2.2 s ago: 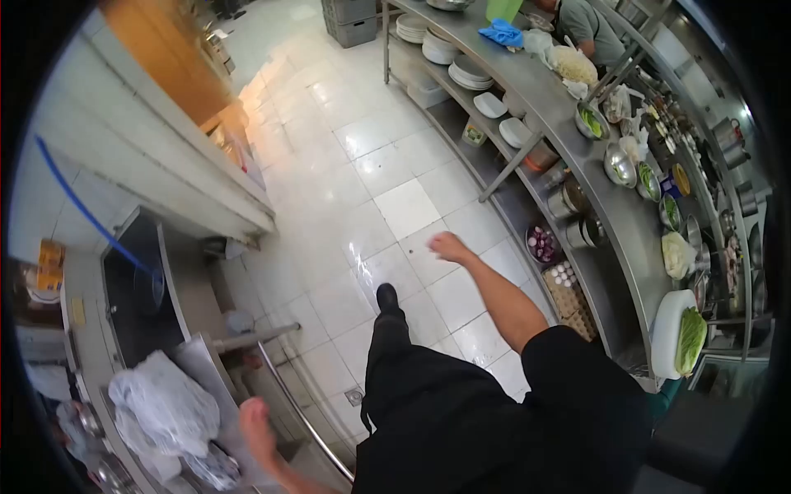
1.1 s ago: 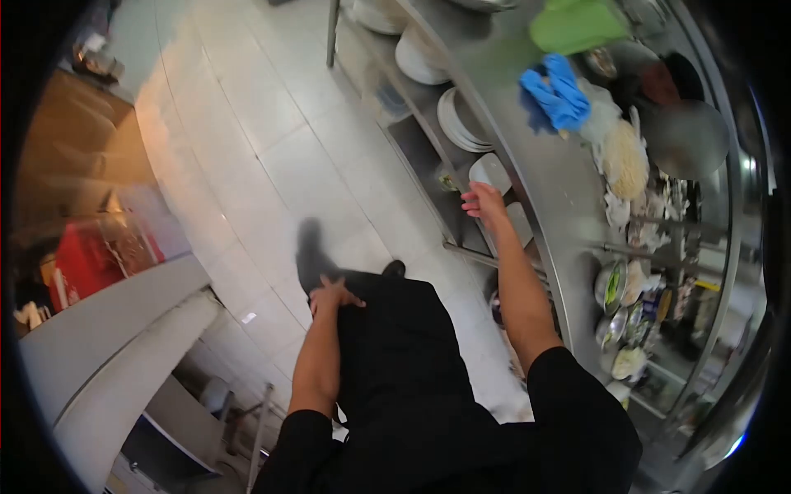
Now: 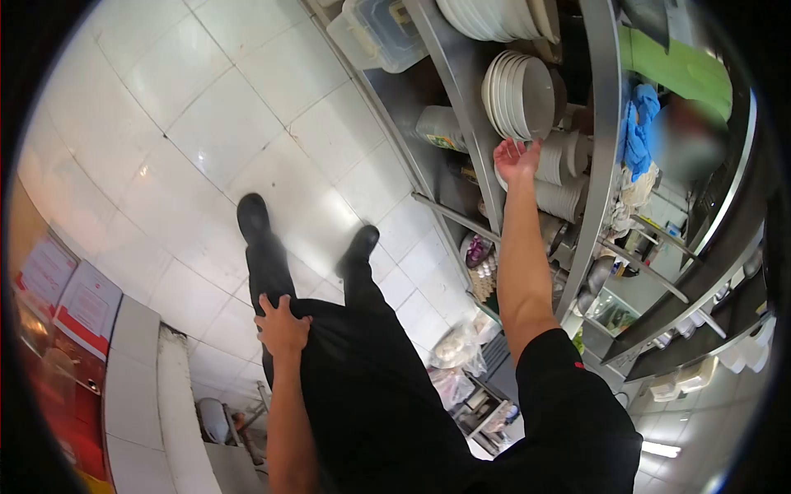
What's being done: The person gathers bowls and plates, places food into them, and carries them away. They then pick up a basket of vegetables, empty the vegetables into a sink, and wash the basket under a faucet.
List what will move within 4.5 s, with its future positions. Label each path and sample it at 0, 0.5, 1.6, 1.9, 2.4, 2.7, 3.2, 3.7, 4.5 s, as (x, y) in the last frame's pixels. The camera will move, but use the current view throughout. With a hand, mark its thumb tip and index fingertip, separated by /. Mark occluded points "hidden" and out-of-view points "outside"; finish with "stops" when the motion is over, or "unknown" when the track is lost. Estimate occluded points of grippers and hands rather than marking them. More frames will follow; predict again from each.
round white plate: (535, 99) (499, 97) hidden hidden (498, 127) (427, 109) (493, 118) (522, 105) (499, 109)
left hand: (307, 321)/(285, 300) (312, 329)/(293, 305) (534, 194)/(512, 174) (520, 83)/(506, 77) (497, 85)/(481, 80) (412, 101)/(394, 86) (451, 94)/(445, 87) (501, 131)/(491, 128) outside
right hand: (539, 141)/(518, 142) (498, 130)/(495, 126) (541, 160)/(534, 156) (513, 163)/(504, 157) (508, 157)/(499, 147) (490, 143)/(473, 140) (505, 144)/(488, 139) (529, 142)/(527, 138) (521, 147)/(514, 147)

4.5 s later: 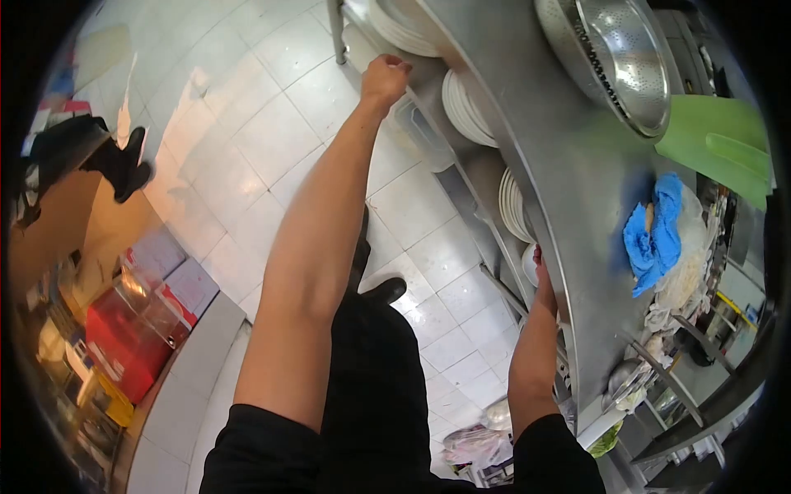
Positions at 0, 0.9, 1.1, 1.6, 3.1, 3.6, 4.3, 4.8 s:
round white plate: (526, 207) (491, 309) (468, 349) (463, 379) hidden hidden hidden hidden
right hand: (550, 244)/(544, 243) (488, 336)/(496, 324) (462, 380)/(471, 363) (451, 408)/(462, 391) (508, 255)/(512, 248) unknown

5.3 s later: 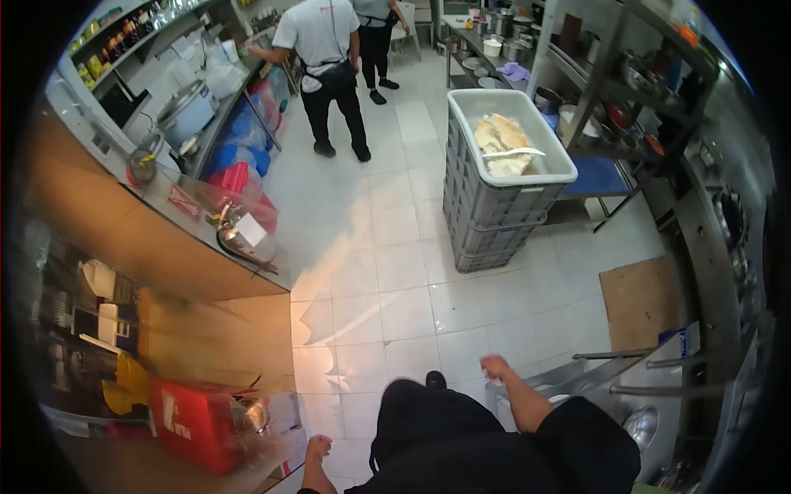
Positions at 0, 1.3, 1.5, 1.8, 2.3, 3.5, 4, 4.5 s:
round white bowl: hidden hidden hidden hidden hidden (539, 81) (489, 70) (426, 64)
left hand: (332, 440)/(332, 442) (353, 24)/(345, 14) (353, 25)/(346, 15) (345, 88)/(343, 87) (360, 104)/(356, 109) (414, 104)/(415, 106) (430, 80)/(430, 82) (415, 63)/(417, 70)
right hand: (479, 368)/(479, 367) (405, 84)/(404, 88) (378, 102)/(373, 114) (361, 98)/(351, 108) (343, 110)/(338, 114) (536, 92)/(542, 95) (492, 86)/(497, 86) (435, 65)/(436, 63)

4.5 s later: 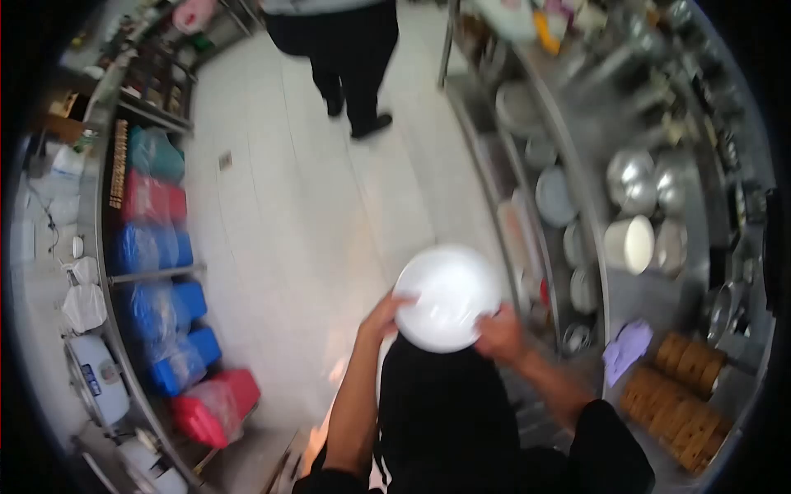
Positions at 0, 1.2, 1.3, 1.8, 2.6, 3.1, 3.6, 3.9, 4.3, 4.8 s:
round white bowl: (447, 298) outside outside outside outside outside outside outside outside outside
left hand: (416, 299)/(418, 284) outside outside outside outside outside outside outside outside outside
right hand: (477, 337)/(480, 332) outside outside outside outside outside outside outside outside outside

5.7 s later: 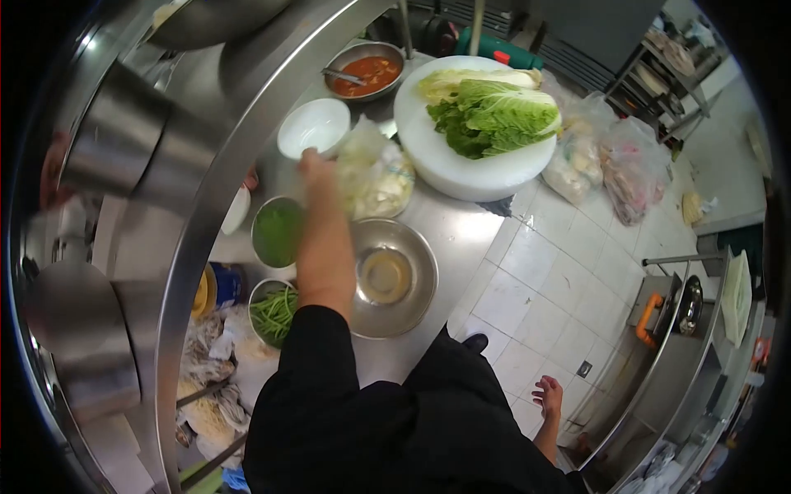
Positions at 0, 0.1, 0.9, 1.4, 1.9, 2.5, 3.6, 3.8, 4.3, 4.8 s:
steel bowl of chopped green stalks: (279, 232) (279, 232) (285, 224) (263, 290) (273, 312) (266, 352) stops
left hand: (308, 143)/(309, 146) (309, 143)/(309, 148) (254, 242)/(255, 241) (240, 311)/(241, 313) (248, 334)/(261, 334) (248, 361)/(251, 359) (416, 472)/(417, 466) (415, 472)/(411, 462) (391, 476)/(395, 474) (318, 461)/(325, 459)
right hand: (543, 380)/(542, 377) (543, 367)/(542, 365) (480, 313)/(479, 308) (461, 338)/(463, 335) (481, 338)/(482, 335) (451, 360)/(454, 354) (443, 443)/(451, 419) (435, 457)/(438, 441) (332, 453)/(335, 447) (341, 400)/(342, 407)

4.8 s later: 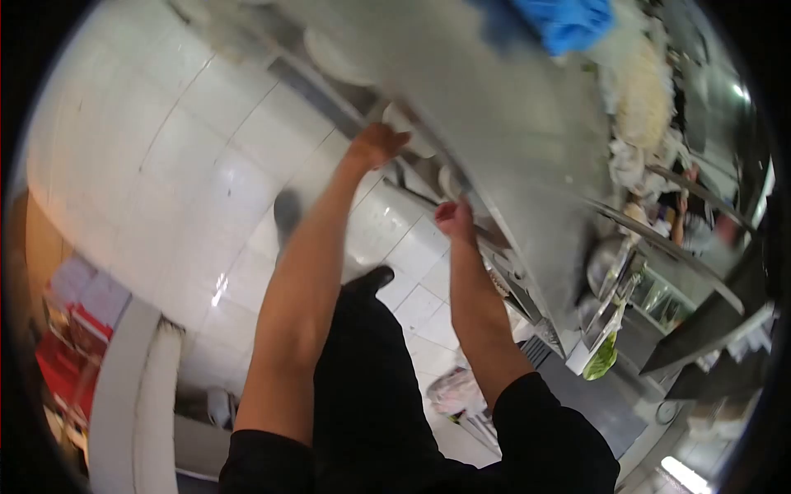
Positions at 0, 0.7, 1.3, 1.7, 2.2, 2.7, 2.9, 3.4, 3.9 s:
square white dish: (410, 130) (419, 124) (436, 239) (442, 304) (533, 401) (624, 415) (635, 391) hidden hidden
square white dish: hidden (419, 123) (418, 231) (416, 298) (514, 392) (611, 379) (626, 348) (640, 322) (632, 328)
left hand: (402, 148)/(388, 157) (383, 204)/(383, 209) (384, 222)/(385, 224) (431, 269)/(425, 260) (517, 375)/(511, 364) (614, 381)/(622, 374) (634, 352)/(640, 335) (643, 332)/(643, 313) (636, 337)/(632, 323)
right hand: (458, 196)/(451, 198) (425, 140)/(412, 146) (458, 189)/(453, 184) (430, 305)/(430, 291) (535, 391)/(541, 378) (604, 405)/(615, 402) (619, 385)/(623, 380) (631, 299)/(630, 297) (628, 285)/(629, 282)

